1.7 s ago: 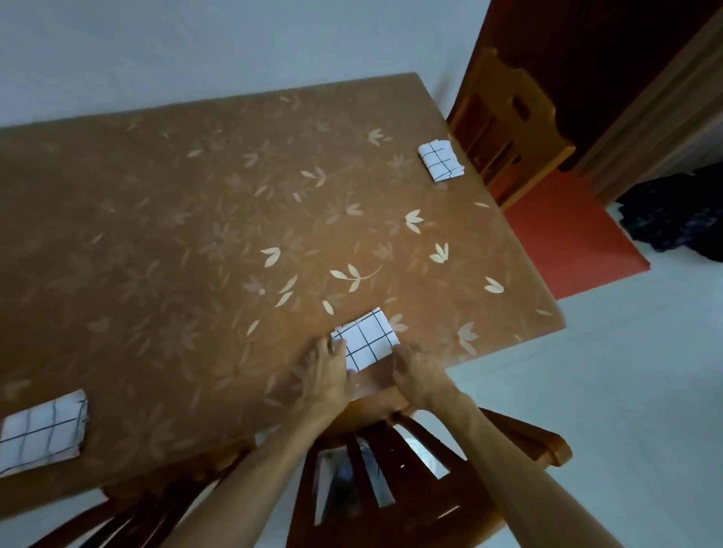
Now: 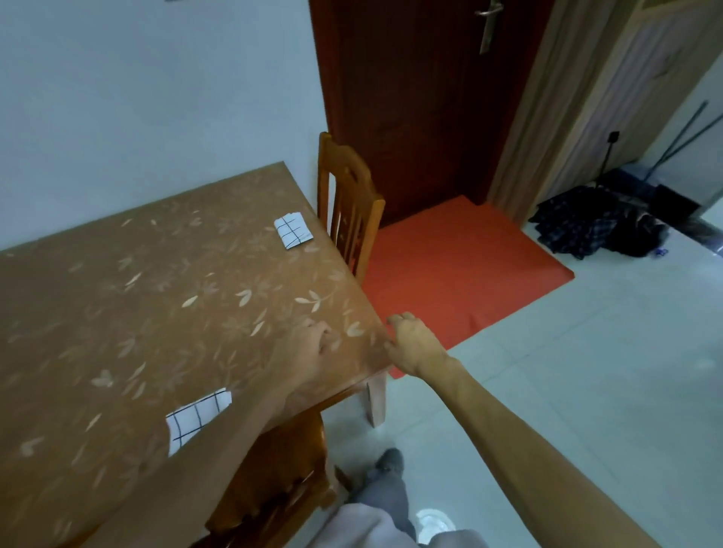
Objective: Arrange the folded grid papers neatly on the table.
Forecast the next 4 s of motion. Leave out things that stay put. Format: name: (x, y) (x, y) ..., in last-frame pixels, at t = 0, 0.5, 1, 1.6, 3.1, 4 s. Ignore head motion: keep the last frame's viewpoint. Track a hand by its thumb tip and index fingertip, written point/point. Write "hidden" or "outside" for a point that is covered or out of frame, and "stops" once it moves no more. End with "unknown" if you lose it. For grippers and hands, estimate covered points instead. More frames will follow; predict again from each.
right hand: (390, 338)/(393, 326) (407, 263)/(404, 251) (344, 224)/(343, 226) (306, 210)/(294, 209) (307, 218)/(290, 215) (311, 214)/(303, 217)

